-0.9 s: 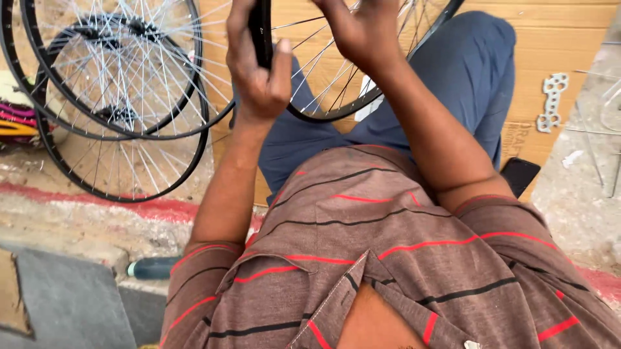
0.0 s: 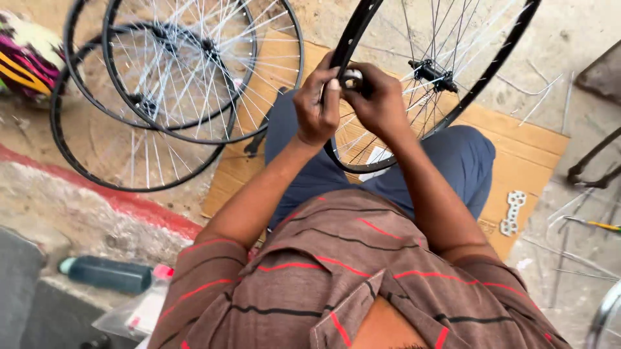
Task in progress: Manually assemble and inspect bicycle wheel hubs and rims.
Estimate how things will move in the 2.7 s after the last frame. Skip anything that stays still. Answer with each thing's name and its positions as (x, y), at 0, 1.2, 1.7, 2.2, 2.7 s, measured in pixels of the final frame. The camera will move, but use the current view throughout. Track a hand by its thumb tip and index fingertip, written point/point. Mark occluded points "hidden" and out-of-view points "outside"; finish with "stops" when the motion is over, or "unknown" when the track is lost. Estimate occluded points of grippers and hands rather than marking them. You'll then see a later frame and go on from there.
black spoked bicycle wheel: (430, 68) (421, 65) (416, 67) (412, 52) (409, 66)
small round metal spoke key: (351, 80) (364, 79) (364, 87) (368, 81) (368, 88)
left hand: (332, 83)/(337, 72) (345, 86)/(346, 76) (341, 88)/(342, 78) (345, 88)/(344, 78) (341, 91)/(342, 84)
right hand: (342, 99)/(346, 70) (374, 75)/(361, 78) (355, 85)/(361, 77) (364, 94)/(362, 81) (363, 95)/(360, 82)

